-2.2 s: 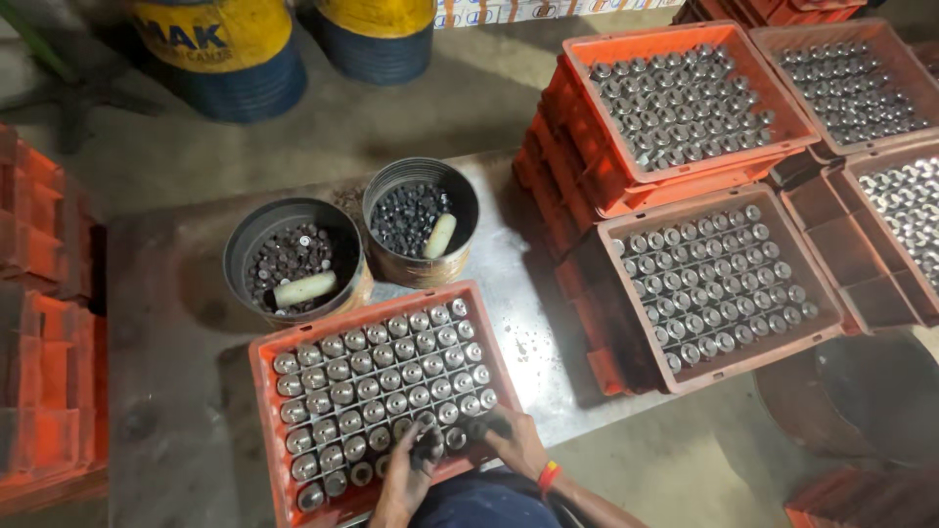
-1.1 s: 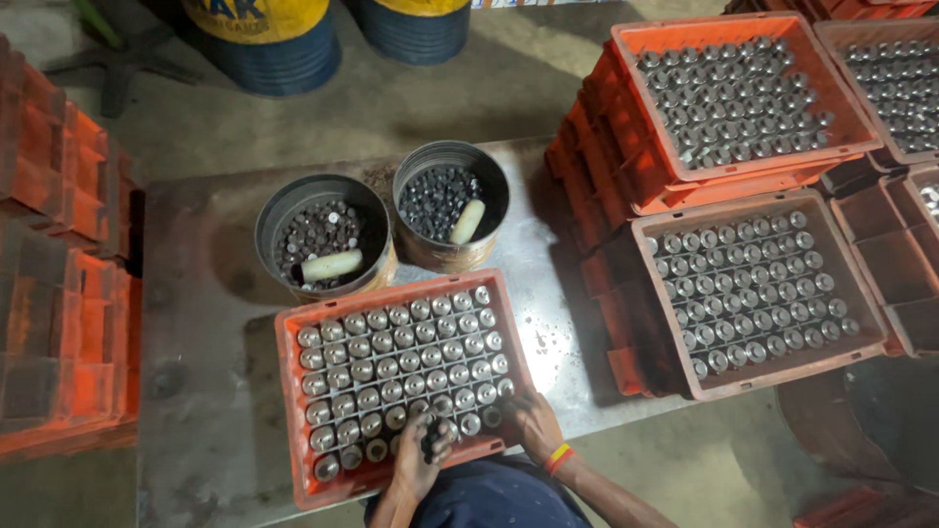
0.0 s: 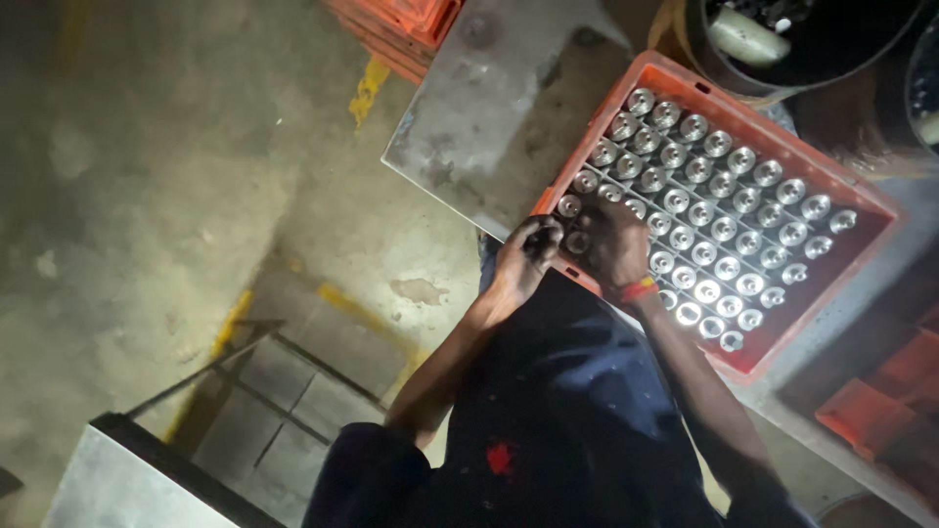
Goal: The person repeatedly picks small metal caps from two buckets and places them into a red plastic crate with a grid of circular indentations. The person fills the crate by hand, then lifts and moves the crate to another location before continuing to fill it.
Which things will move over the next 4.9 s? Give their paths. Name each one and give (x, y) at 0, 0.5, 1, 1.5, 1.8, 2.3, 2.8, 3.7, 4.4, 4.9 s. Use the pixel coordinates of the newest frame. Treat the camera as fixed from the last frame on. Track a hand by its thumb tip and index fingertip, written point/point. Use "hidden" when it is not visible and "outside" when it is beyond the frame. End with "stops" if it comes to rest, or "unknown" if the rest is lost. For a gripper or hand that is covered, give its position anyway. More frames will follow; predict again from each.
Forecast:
handful of small dark caps: (541, 241) (557, 246) (584, 255) (562, 254) (596, 268) (575, 258) (596, 276) (610, 261) hidden hidden
left hand: (535, 219)/(548, 221) (555, 224)/(559, 224) (573, 234)/(584, 232) (565, 230)/(574, 229) (600, 250)/(606, 243) (576, 229)/(591, 238) (616, 264)/(621, 259) (629, 264)/(630, 254) (595, 194)/(590, 185) (612, 142)/(584, 147)
right hand: (589, 223)/(590, 207) (576, 227)/(582, 199) (623, 238)/(635, 234) (596, 238)/(589, 216) (609, 268)/(603, 253) (608, 259)/(610, 234) (631, 285)/(639, 271) (632, 281)/(645, 260) (656, 279)/(655, 264) outside

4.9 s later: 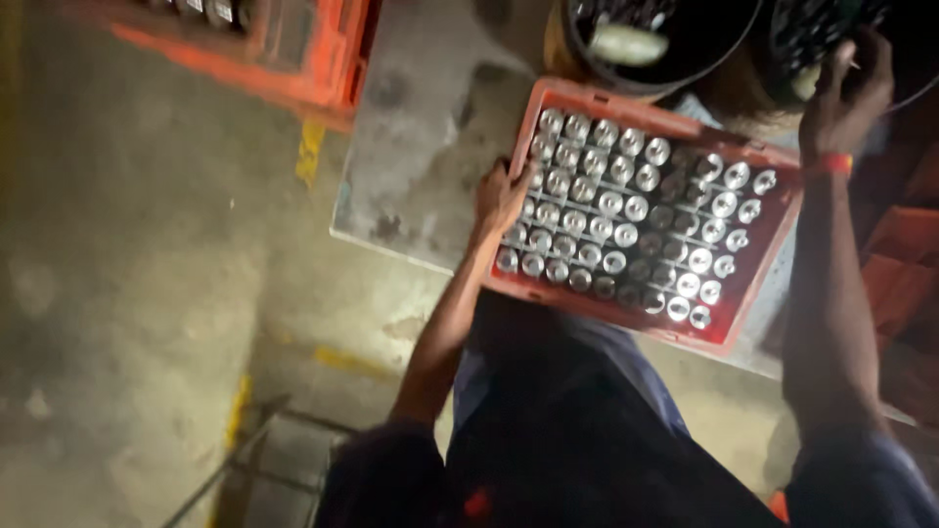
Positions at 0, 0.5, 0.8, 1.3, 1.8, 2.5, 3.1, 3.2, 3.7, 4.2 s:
red plastic crate of metal cylinders: (643, 214) (632, 234) (613, 231) (592, 202) (588, 205) (608, 209) (642, 209) stops
handful of small dark caps: hidden hidden hidden hidden (799, 7) (571, 174) (586, 278) (590, 281) (555, 271) (570, 281)
left hand: (540, 155)/(518, 164) (533, 181)/(513, 185) (519, 167)/(505, 173) (514, 133)/(491, 139) (507, 135)/(488, 135) (529, 186)/(523, 169) (583, 236)/(604, 236) (580, 236)/(602, 237) (551, 245)/(572, 242) (572, 258)/(583, 254)
right hand: (844, 30)/(847, 15) (762, 33)/outside (760, 22)/(762, 3) outside outside (628, 174)/(605, 184) (564, 270)/(578, 266) (567, 274)/(579, 268) (642, 259)/(644, 247) (628, 269)/(629, 252)

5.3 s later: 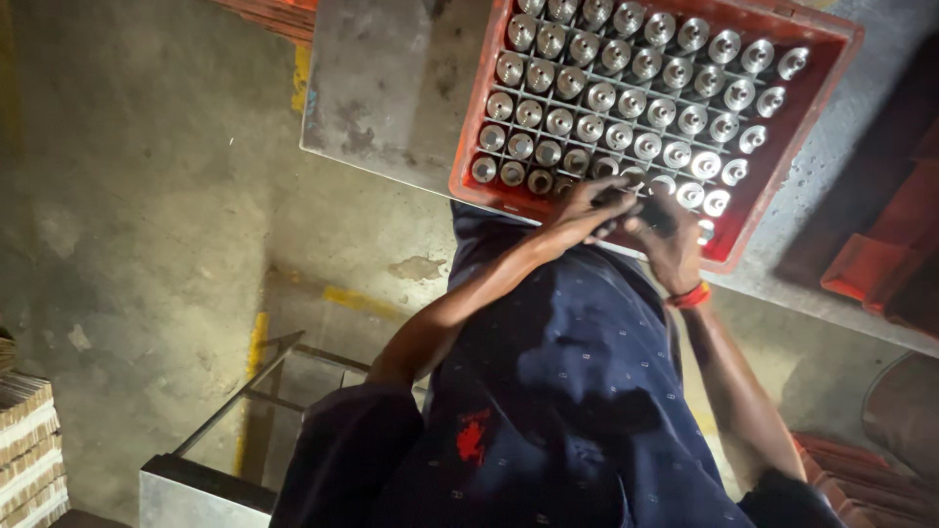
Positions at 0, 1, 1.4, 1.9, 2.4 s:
handful of small dark caps: (607, 205) (615, 224) (586, 211) (621, 222) (584, 207)
left hand: (628, 197)/(633, 185) (636, 205)/(640, 201) (593, 181)/(604, 188) (638, 212)/(641, 199) (593, 171)/(602, 189)
right hand: (631, 219)/(647, 187) (633, 227)/(638, 213) (726, 218)/(720, 204) (649, 226)/(669, 195) (740, 185)/(732, 171)

